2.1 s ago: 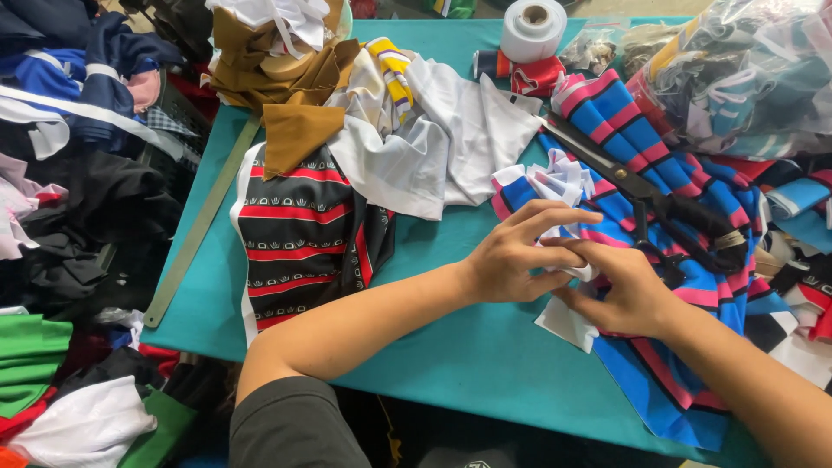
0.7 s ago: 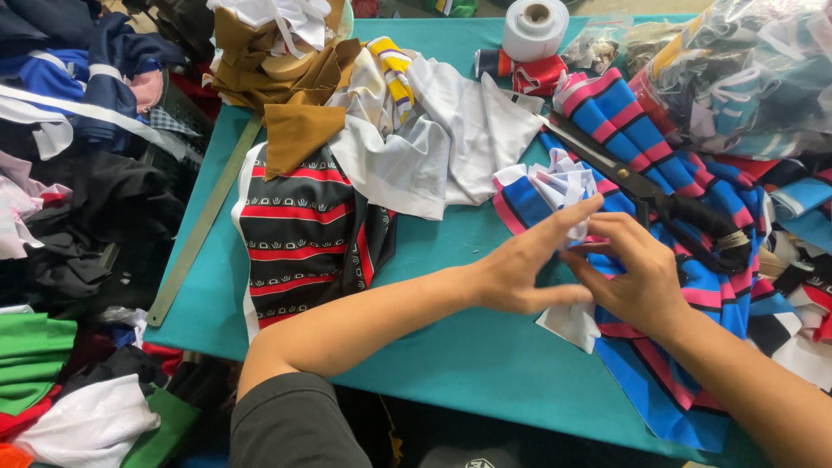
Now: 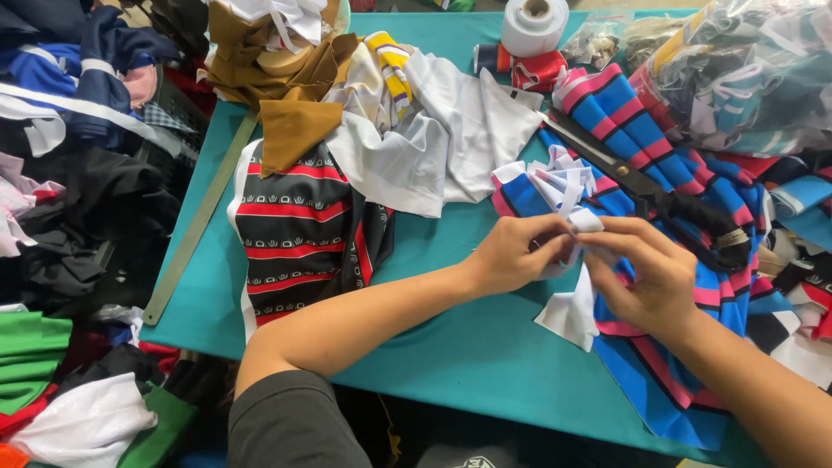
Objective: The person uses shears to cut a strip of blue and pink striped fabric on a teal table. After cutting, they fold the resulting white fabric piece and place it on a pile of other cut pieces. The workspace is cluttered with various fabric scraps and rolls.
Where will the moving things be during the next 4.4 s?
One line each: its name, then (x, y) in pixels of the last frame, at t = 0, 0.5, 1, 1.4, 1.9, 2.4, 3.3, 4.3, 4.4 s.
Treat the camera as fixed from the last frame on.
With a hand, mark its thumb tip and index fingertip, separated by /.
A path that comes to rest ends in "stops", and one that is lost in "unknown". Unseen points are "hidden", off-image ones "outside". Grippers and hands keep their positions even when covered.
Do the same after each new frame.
bundle of white fabric strips: (580, 230) (567, 245) (566, 238) (577, 259) (589, 251) (593, 240) (568, 265) (580, 247) (577, 249)
left hand: (565, 240)/(573, 244) (571, 230)/(580, 226) (561, 234)/(579, 239) (570, 256)/(562, 279) (580, 258)/(565, 278) (580, 304)/(591, 236) (575, 242)/(578, 247) (579, 262)/(581, 254) (578, 261)/(588, 240)
right hand: (588, 253)/(583, 237) (568, 247)/(579, 232) (561, 257)/(580, 192) (571, 276)/(553, 260) (581, 249)/(566, 255) (607, 232)/(586, 230) (563, 281)/(568, 297) (585, 252)/(601, 218) (583, 254)/(602, 224)

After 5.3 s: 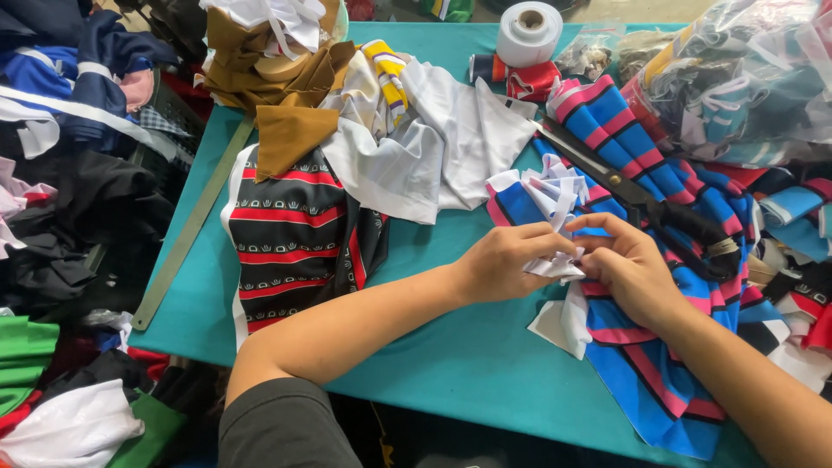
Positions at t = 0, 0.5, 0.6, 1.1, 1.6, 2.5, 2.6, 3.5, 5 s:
bundle of white fabric strips: (556, 265) (549, 242) (550, 243) (604, 213) (592, 245) (572, 241) (584, 237) (593, 233) (576, 242)
left hand: (561, 270)/(572, 253) (557, 245)/(552, 232) (562, 249)/(557, 234) (558, 247)/(562, 241) (574, 281)/(559, 280) (567, 255)/(564, 258) (570, 270)/(560, 266) (573, 274)/(585, 264) (568, 263)/(578, 257)
right hand: (585, 257)/(569, 225) (565, 253)/(562, 227) (562, 252)/(557, 226) (618, 216)/(626, 209) (596, 242)/(592, 222) (587, 248)/(577, 231) (598, 235)/(591, 225) (604, 235)/(590, 217) (584, 235)/(577, 224)

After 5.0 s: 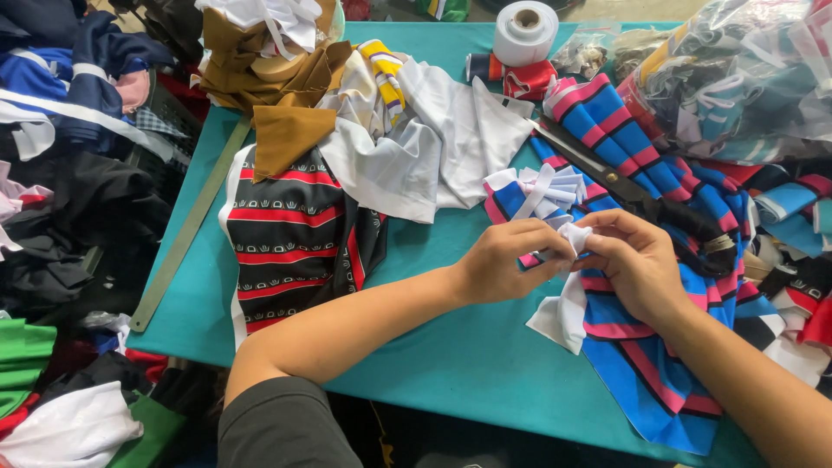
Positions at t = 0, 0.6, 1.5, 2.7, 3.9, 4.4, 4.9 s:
bundle of white fabric strips: (573, 239) (578, 224) (581, 238) (558, 248) (574, 243) (565, 249) (563, 248)
left hand: (565, 260)/(575, 255) (563, 253)/(569, 227) (566, 260)/(575, 212) (557, 250)/(563, 189) (559, 244)/(573, 230) (555, 246)/(586, 215) (555, 253)/(583, 223)
right hand: (581, 233)/(575, 222) (582, 241)/(581, 219) (588, 238)/(574, 225) (570, 249)/(555, 234) (576, 239)/(573, 226) (557, 251)/(558, 226) (563, 253)/(565, 233)

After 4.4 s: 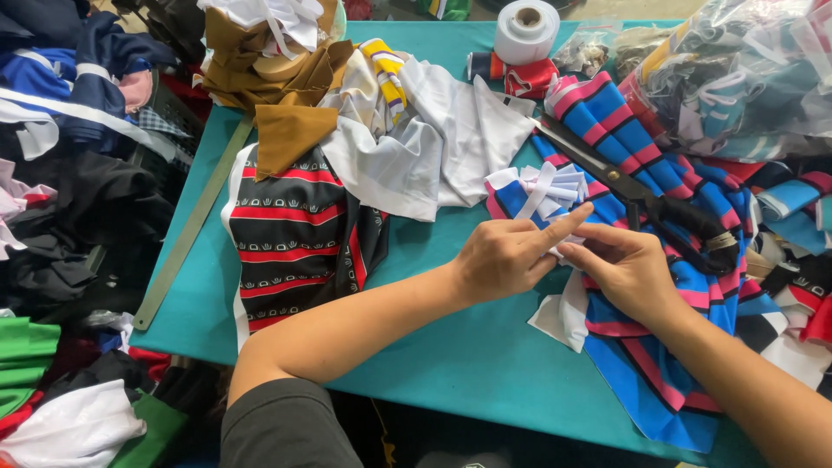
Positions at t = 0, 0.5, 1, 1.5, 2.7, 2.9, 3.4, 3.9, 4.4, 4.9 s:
bundle of white fabric strips: (566, 247) (564, 246) (588, 235) (572, 263) (546, 253) (555, 253) (595, 253) (572, 245) (563, 281) (583, 242)
left hand: (555, 244)/(586, 213) (555, 251)/(584, 221) (575, 278)/(572, 275) (557, 244)/(559, 250) (548, 231)/(550, 228) (553, 247)/(557, 239) (567, 268)/(570, 276) (572, 278)/(560, 273) (549, 266)/(522, 269) (562, 262)/(558, 277)
right hand: (557, 249)/(559, 225) (564, 251)/(566, 231) (589, 230)/(590, 214) (576, 266)/(567, 254) (546, 280)/(538, 278) (553, 259)/(549, 253) (603, 244)/(589, 241) (577, 238)/(581, 230) (572, 286)/(569, 285) (597, 244)/(574, 230)

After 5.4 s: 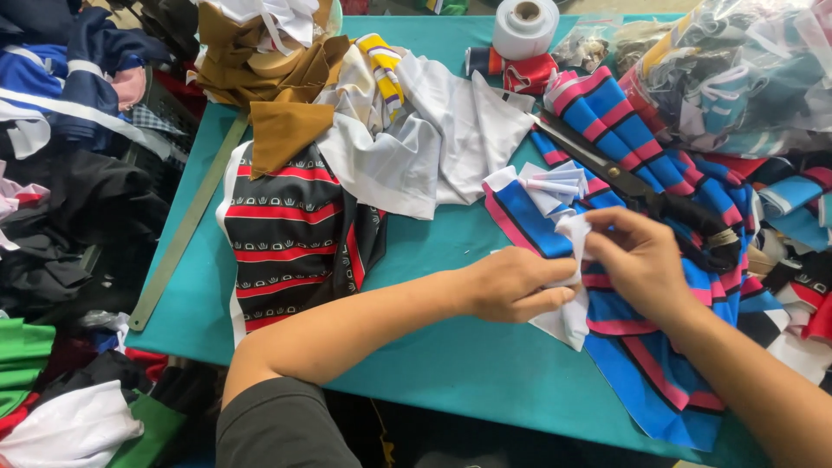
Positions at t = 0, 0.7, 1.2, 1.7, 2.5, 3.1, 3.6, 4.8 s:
bundle of white fabric strips: (573, 234) (560, 255) (576, 274) (571, 240) (577, 232) (570, 232) (562, 237) (539, 258)
narrow white fabric strip: (567, 276) (551, 248) (557, 259) hidden hidden hidden hidden hidden
left hand: (565, 296)/(556, 292) (559, 249)/(546, 255) (565, 266)/(561, 270) (562, 249)/(575, 237) (569, 261)/(582, 240) (567, 249)/(565, 230) (562, 247)/(562, 224) (444, 233)/(457, 192)
right hand: (583, 236)/(574, 222) (562, 268)/(556, 256) (588, 273)/(570, 266) (581, 236)/(577, 232) (576, 246)/(573, 214) (578, 241)/(572, 223) (566, 252)/(558, 227) (538, 268)/(540, 256)

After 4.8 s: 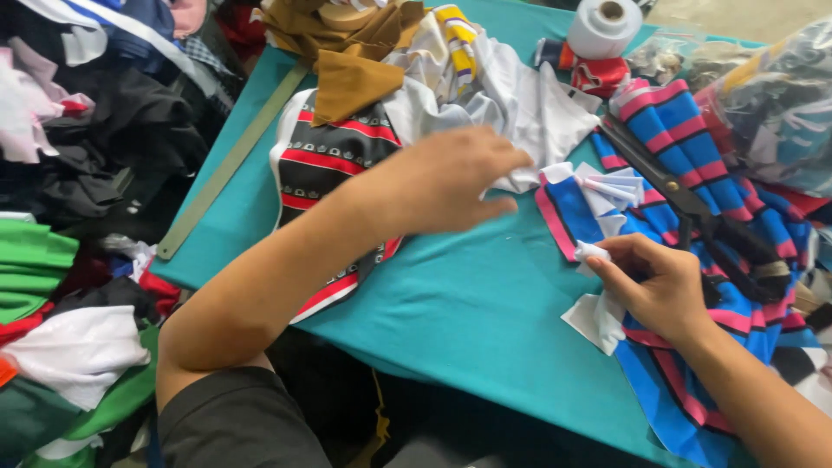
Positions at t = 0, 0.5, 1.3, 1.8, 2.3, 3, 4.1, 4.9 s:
bundle of white fabric strips: (591, 255) (557, 246) (355, 16) outside hidden hidden hidden hidden
black and red patterned fabric: (331, 189) (347, 217) (343, 210) (332, 199) (326, 198) (319, 187) (304, 184) (362, 214)
brown triangular fabric piece: (351, 83) (356, 88) (307, 81) (299, 69) (299, 70) (291, 64) (280, 60) (344, 76)
large white cloth: (449, 124) (463, 138) (439, 129) (432, 128) (441, 132) stops
left hand: (511, 210)/(529, 172) (442, 155)/(427, 111) (384, 111)/(341, 70) (378, 103)/(342, 74) (381, 107)/(345, 75) (380, 106)/(347, 76) (381, 108)/(346, 77) (400, 123)/(371, 99)
right hand: (590, 264)/(591, 253) (555, 259)/(564, 238) (354, 24)/(366, 6) outside outside outside (366, 28)/(369, 21) (626, 179)/(633, 167)

